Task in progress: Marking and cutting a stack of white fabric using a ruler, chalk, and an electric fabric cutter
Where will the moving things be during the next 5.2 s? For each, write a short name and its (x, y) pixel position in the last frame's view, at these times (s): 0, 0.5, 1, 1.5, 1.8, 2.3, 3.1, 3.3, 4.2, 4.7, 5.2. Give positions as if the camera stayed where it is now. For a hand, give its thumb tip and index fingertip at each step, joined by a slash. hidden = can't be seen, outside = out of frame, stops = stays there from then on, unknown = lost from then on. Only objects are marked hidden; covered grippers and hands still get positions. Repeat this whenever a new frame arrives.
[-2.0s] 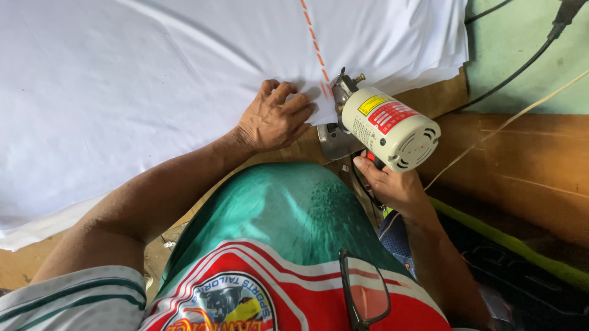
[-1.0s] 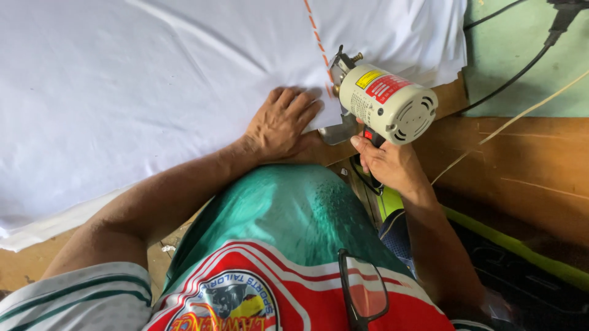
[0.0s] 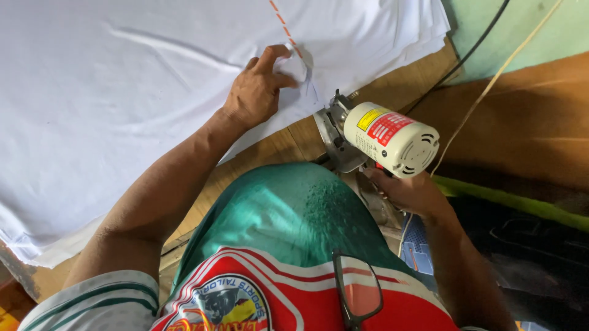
cream electric fabric cutter: (381, 137) (374, 136) (371, 134) (373, 138) (371, 137) (364, 134) (379, 125) (380, 124) (381, 121) (385, 125) (385, 127)
stack of white fabric: (161, 83) (150, 78) (144, 70) (150, 67) (145, 62) (152, 77) (181, 115) (185, 121) (191, 125) stops
left hand: (269, 85)/(296, 87) (291, 99)/(283, 91) (272, 81)/(275, 73) (283, 99)/(278, 87) (281, 86)/(275, 89) (285, 94)/(283, 99) (299, 109)/(298, 115) (302, 114)/(297, 123) (309, 124)/(304, 131) (315, 125)/(306, 129) (316, 128)/(307, 134)
right hand: (369, 174)/(375, 147) (364, 170)/(365, 160) (363, 169)/(366, 161) (364, 173)/(366, 168) (362, 172)/(364, 169) (354, 171)/(358, 159) (364, 163)/(363, 145) (364, 161)/(365, 140) (364, 157)/(364, 142) (364, 160)/(365, 155) (362, 162)/(366, 162)

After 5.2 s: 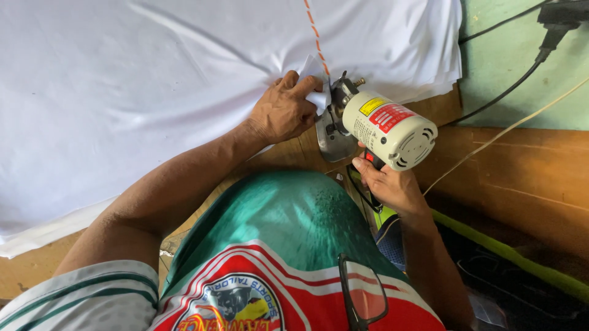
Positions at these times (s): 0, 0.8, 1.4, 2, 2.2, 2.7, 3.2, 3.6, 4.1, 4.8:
cream electric fabric cutter: (380, 129) (380, 130) (381, 123) (381, 124) (381, 121) (383, 122) (381, 119) (379, 126) (374, 122) (372, 119)
stack of white fabric: (184, 78) (192, 88) (192, 97) (196, 98) (197, 99) (193, 97) (196, 95) (191, 88) (189, 81) (183, 86)
left hand: (313, 115)/(302, 119) (318, 129)/(310, 131) (323, 138)/(311, 141) (333, 163)/(322, 159) (323, 141)/(323, 130) (321, 138)/(325, 131) (323, 137)/(324, 129) (314, 130)/(321, 122) (289, 115)/(305, 115) (306, 125)/(303, 124)
right hand: (352, 158)/(354, 159) (353, 160)/(356, 159) (355, 155)/(355, 150) (352, 152)/(356, 165) (353, 154)/(354, 154) (356, 154)/(356, 154) (355, 150)/(356, 144) (353, 156)/(354, 151) (349, 154)/(350, 145) (347, 151)/(349, 142)

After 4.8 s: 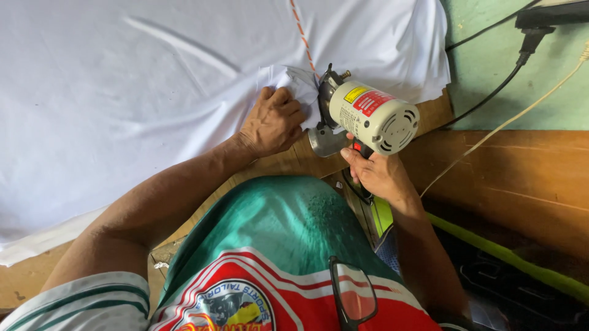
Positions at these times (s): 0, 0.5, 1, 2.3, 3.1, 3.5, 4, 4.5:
cream electric fabric cutter: (365, 116) (366, 114) (365, 112) (372, 112) (367, 116) (356, 117) (338, 119) (301, 122)
stack of white fabric: (179, 87) (181, 87) (180, 85) (181, 100) (189, 97) (195, 80) (217, 61) (257, 41)
left hand: (301, 123)/(298, 123) (300, 119)/(309, 114) (305, 121)/(296, 116) (308, 127)/(301, 126) (312, 126)/(304, 127) (301, 125)/(294, 112) (299, 150)/(301, 146) (341, 169)/(328, 170)
right hand: (342, 148)/(344, 140) (342, 148)/(344, 140) (342, 147)/(344, 140) (348, 144)/(349, 139) (343, 147)/(346, 140) (335, 152)/(338, 163) (323, 158)/(328, 156) (363, 146)/(351, 146)

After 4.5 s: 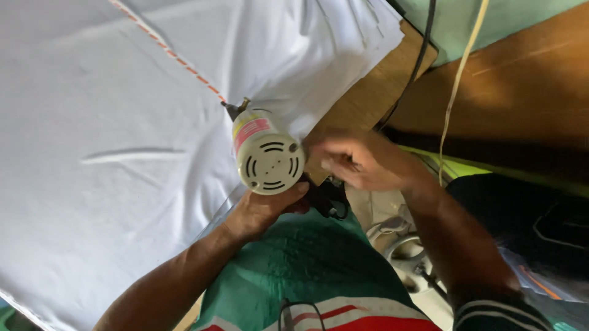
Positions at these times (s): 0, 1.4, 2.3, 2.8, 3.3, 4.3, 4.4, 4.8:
cream electric fabric cutter: (264, 150) (284, 137) (353, 120) (355, 114) (348, 102) (323, 97) (319, 99) (315, 102)
stack of white fabric: (147, 133) (137, 146) (147, 198) (152, 194) (155, 191) (149, 195) (140, 200) (140, 200)
left hand: (313, 184)/(310, 185) (194, 124)/(175, 97) (300, 178)/(296, 139) (298, 180)/(297, 143) (298, 181)/(298, 146) (275, 152)/(262, 122) (255, 149)/(235, 112) (256, 148)/(259, 141)
right hand: (317, 155)/(313, 156) (296, 132)/(292, 127) (350, 171)/(345, 150) (355, 166)/(347, 147) (349, 158)/(343, 143) (331, 153)/(327, 137) (328, 153)/(325, 134) (320, 155)/(319, 147)

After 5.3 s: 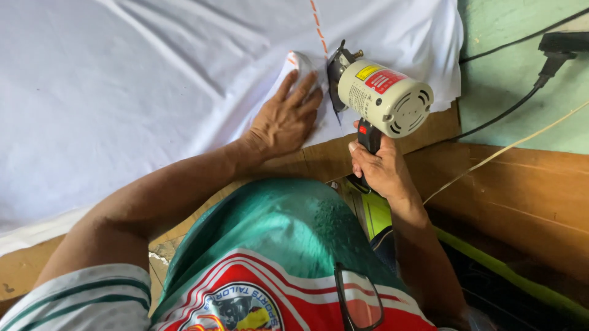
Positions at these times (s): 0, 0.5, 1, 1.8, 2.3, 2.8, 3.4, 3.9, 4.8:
cream electric fabric cutter: (376, 97) (376, 97) (378, 96) (388, 91) (393, 88) (383, 78) stops
stack of white fabric: (193, 87) (198, 85) (197, 85) (210, 99) (213, 105) (211, 99) (208, 95) (210, 92) (221, 95)
left hand: (314, 128)/(313, 112) (306, 120)/(307, 113) (304, 117)/(313, 115) (323, 126)/(324, 129) (328, 133)/(332, 135) (314, 132)/(323, 134) (327, 129)/(325, 133) (333, 124)/(332, 112) (350, 153)/(362, 124)
right hand: (352, 143)/(352, 131) (350, 142)/(349, 132) (351, 142)/(351, 136) (361, 135)/(361, 122) (367, 131)/(368, 118) (393, 118)/(379, 115) (358, 117)/(371, 100) (376, 108)/(376, 111) (377, 122)/(375, 117)

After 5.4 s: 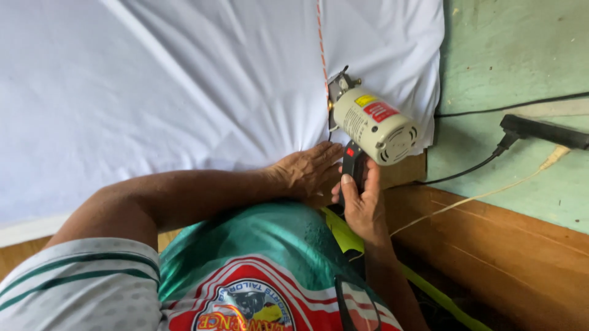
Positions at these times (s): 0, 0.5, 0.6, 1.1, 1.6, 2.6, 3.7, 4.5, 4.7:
cream electric fabric cutter: (369, 124) (367, 143) (367, 137) (365, 128) (371, 125) (367, 113) (365, 98) (372, 113) (372, 108)
stack of white fabric: (207, 92) (210, 87) (206, 95) (208, 107) (213, 109) (211, 107) (200, 104) (201, 96) (203, 93)
left hand: (321, 195)/(342, 164) (322, 201)/(339, 180) (326, 195)/(340, 175) (326, 197)/(338, 178) (322, 195)/(341, 182) (326, 201)/(342, 188) (322, 203)/(334, 178) (334, 207)/(337, 173) (330, 208)/(335, 175)
right hand: (346, 174)/(355, 155) (335, 184)/(365, 168) (337, 176)/(364, 160) (337, 167)/(367, 149) (339, 166)/(371, 148) (336, 154)/(369, 133) (334, 150)/(343, 144) (340, 156)/(344, 162) (338, 150)/(341, 161)

